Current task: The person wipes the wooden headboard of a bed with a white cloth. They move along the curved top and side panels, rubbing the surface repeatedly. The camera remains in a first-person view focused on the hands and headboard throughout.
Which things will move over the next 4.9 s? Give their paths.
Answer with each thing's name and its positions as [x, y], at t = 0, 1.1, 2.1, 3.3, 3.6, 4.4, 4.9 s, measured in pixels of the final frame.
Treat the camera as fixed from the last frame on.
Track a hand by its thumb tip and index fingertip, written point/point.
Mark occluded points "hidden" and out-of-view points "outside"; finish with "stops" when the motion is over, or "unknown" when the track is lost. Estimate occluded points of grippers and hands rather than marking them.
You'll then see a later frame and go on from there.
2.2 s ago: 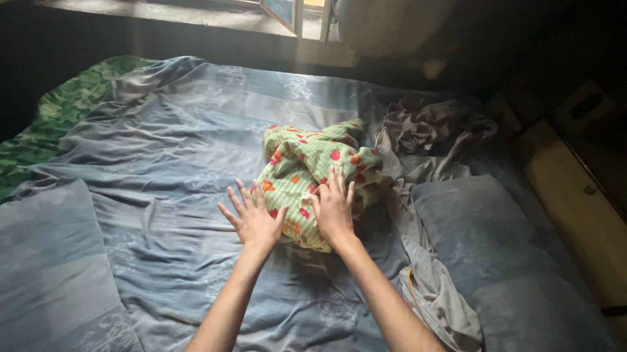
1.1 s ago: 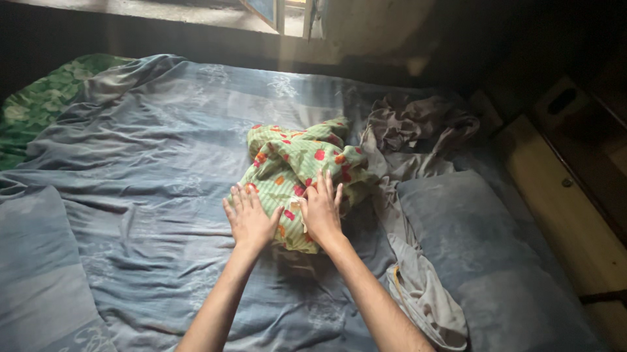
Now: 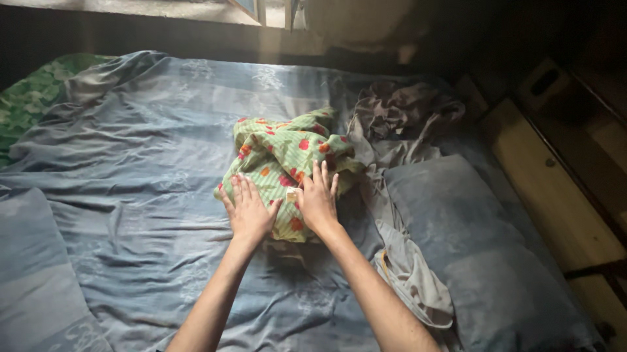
small white cloth: [292, 195] [273, 208] [266, 232] [316, 249] [319, 247] [268, 236] [260, 238]
green floral blanket: [287, 171] [287, 171] [287, 171] [303, 171] [305, 164] [258, 174] [240, 175]
left hand: [280, 200]/[245, 176] [261, 220]/[228, 198] [260, 233]/[231, 208] [272, 231]/[278, 197] [286, 212]/[300, 196] [176, 237]/[183, 208] [226, 250]/[204, 188]
right hand: [296, 191]/[301, 182] [275, 209]/[284, 201] [269, 231]/[276, 226] [319, 244]/[304, 210] [319, 246]/[308, 208] [269, 238]/[256, 197] [261, 226]/[241, 199]

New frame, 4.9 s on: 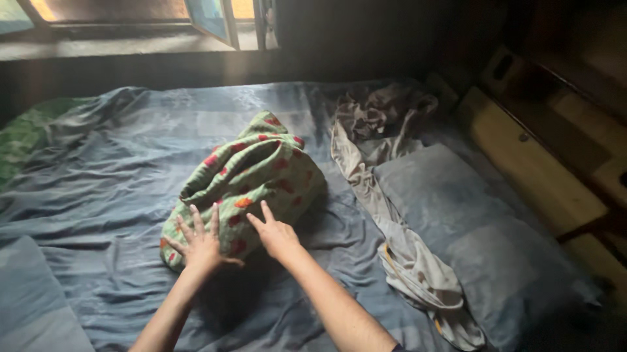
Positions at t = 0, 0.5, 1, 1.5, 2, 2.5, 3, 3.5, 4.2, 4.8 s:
small white cloth: [273, 250] [266, 253] [258, 242] [264, 234] [249, 195] [216, 206] [189, 214] [186, 194] [208, 196] [254, 187]
green floral blanket: [247, 191] [254, 188] [254, 188] [254, 188] [254, 188] [255, 185] [251, 190] [262, 189] stops
left hand: [240, 266]/[213, 208] [195, 300]/[188, 290] [173, 293]/[167, 287] [194, 323]/[188, 299] [184, 301]/[170, 290] [168, 266]/[153, 242] [157, 267]/[143, 254] [172, 209]/[142, 186] [195, 204]/[172, 173] [258, 181]/[237, 149]
right hand: [271, 239]/[250, 214] [268, 254]/[258, 221] [258, 243]/[249, 217] [268, 230]/[254, 210] [252, 195]/[249, 168] [183, 204]/[174, 201] [193, 208]/[187, 204] [190, 191]/[189, 189] [213, 194]/[211, 191] [258, 184]/[257, 179]

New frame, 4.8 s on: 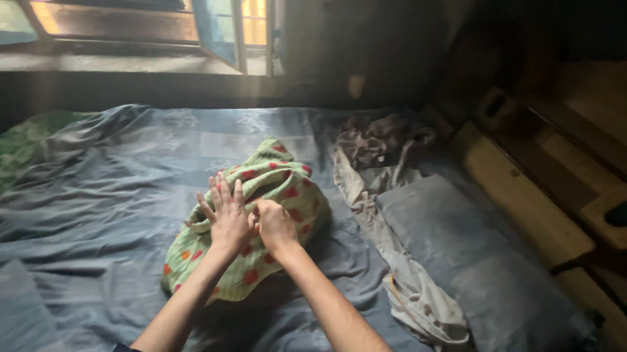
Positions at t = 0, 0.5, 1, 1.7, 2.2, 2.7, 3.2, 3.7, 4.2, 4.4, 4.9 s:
left hand: [255, 212]/[236, 180] [298, 202]/[285, 168] [340, 195]/[334, 167] [379, 197]/[377, 172] [387, 201]/[386, 174] [397, 204]/[398, 177] [409, 211]/[410, 182] [433, 209]/[434, 182] [439, 208]/[445, 184] [441, 214]/[445, 189] [457, 218]/[466, 190]
right hand: [259, 217]/[258, 212] [301, 201]/[299, 197] [349, 195]/[345, 193] [389, 199]/[384, 197] [399, 199]/[394, 196] [407, 204]/[402, 200] [423, 208]/[418, 204] [446, 207]/[441, 205] [452, 206]/[448, 205] [458, 207]/[454, 207] [472, 212]/[470, 212]

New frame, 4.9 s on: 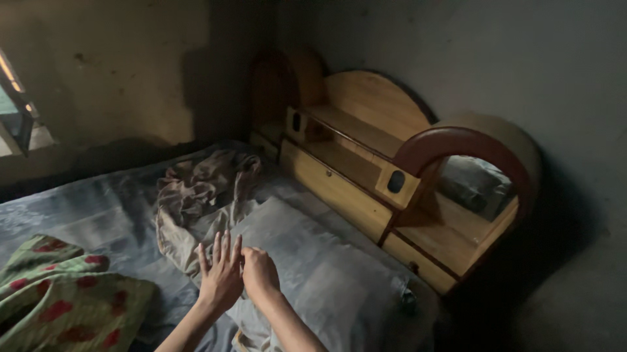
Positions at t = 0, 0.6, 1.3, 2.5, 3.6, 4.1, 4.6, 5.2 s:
small white cloth: hidden hidden hidden [207, 282] [138, 340] [139, 343] [164, 326] [216, 291]
left hand: [241, 267]/[239, 235] [265, 276]/[265, 235] [254, 287]/[255, 241] [176, 335]/[149, 298] [138, 347]/[102, 305] [143, 351]/[108, 309] [163, 342]/[129, 298] [215, 304]/[177, 272]
right hand: [242, 260]/[242, 260] [270, 255]/[267, 255] [262, 261]/[259, 258] [211, 302]/[208, 282] [138, 330]/[143, 326] [134, 340]/[137, 332] [174, 325]/[162, 321] [227, 293]/[215, 289]

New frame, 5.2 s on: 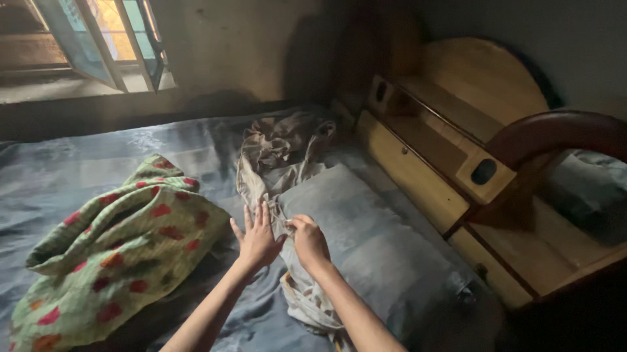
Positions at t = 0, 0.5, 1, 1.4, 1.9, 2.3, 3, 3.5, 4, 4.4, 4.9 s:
small white cloth: [290, 225] [299, 218] [280, 232] [272, 247] [268, 239] [295, 217] [392, 194] [427, 181] [438, 157] [464, 141] [484, 139]
left hand: [286, 237]/[261, 203] [295, 235]/[267, 206] [275, 252]/[250, 221] [263, 259]/[242, 225] [262, 249]/[242, 212] [292, 241]/[273, 200] [370, 223]/[355, 184] [406, 206]/[392, 167] [421, 184]/[413, 148] [447, 171]/[437, 137] [468, 167]/[454, 138]
right hand: [299, 229]/[290, 223] [307, 226]/[296, 218] [285, 242]/[278, 235] [278, 249]/[274, 245] [269, 241]/[268, 236] [298, 229]/[293, 217] [393, 210]/[387, 193] [422, 192]/[418, 176] [442, 171]/[437, 154] [466, 157]/[461, 139] [491, 157]/[480, 141]

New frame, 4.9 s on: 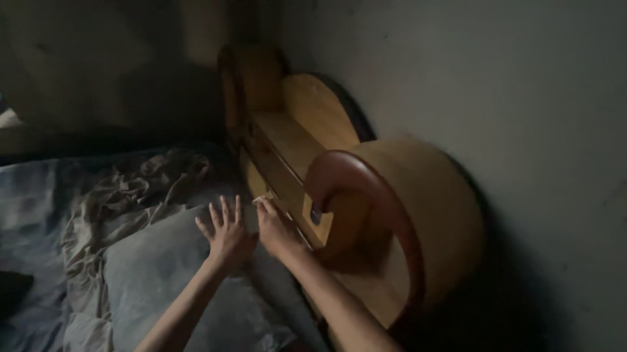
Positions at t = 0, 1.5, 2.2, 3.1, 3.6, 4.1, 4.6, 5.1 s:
small white cloth: [261, 199] [273, 184] [286, 184] [309, 134] [342, 139] [366, 144] [387, 145] [368, 144]
left hand: [257, 231]/[236, 197] [267, 216]/[247, 178] [285, 219]/[263, 182] [297, 210]/[276, 171] [313, 206]/[293, 167] [321, 208]/[303, 166] [339, 205]/[319, 166] [335, 195]/[323, 160]
right hand: [269, 221]/[259, 201] [278, 202]/[268, 187] [290, 204]/[285, 194] [305, 156]/[308, 136] [317, 155]/[333, 135] [343, 148]/[352, 142] [374, 150]/[373, 139] [355, 153]/[350, 144]

